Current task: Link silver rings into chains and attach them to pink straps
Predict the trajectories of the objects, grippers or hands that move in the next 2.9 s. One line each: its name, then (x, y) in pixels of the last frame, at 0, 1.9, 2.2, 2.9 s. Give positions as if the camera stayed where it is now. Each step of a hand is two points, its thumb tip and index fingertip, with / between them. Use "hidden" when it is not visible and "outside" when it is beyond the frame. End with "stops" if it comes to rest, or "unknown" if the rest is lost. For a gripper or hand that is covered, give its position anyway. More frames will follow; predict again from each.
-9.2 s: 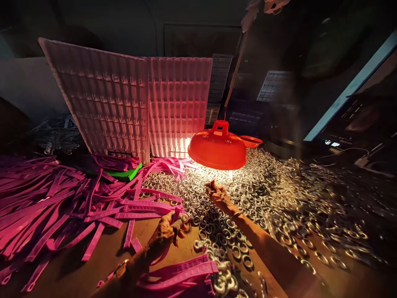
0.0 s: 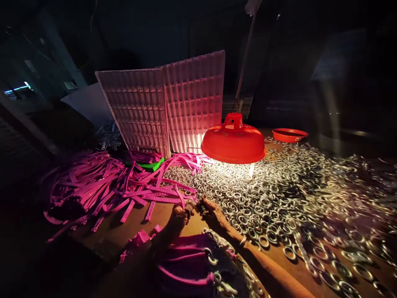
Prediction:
pink strap with metal clasp: (182, 201) hidden (183, 228) hidden
right hand: (201, 205)/(201, 210) (200, 194)/(204, 196) (200, 197)/(203, 198) (204, 200)/(205, 207)

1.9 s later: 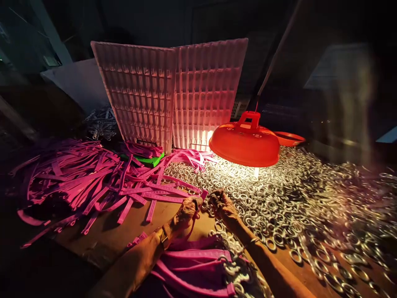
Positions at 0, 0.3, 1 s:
small bunch of silver rings: (213, 201) (213, 206) (213, 210)
right hand: (211, 196)/(213, 197) (211, 199)/(213, 200) (215, 203)/(216, 210)

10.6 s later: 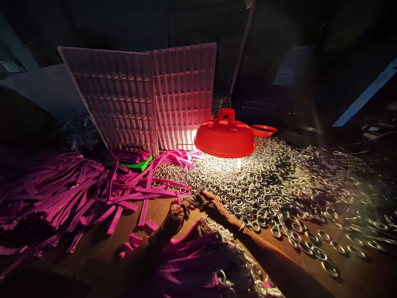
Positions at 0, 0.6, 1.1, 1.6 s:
right hand: (198, 196)/(200, 202) (199, 208)/(198, 211) (198, 200)/(200, 203) (197, 198)/(196, 196)

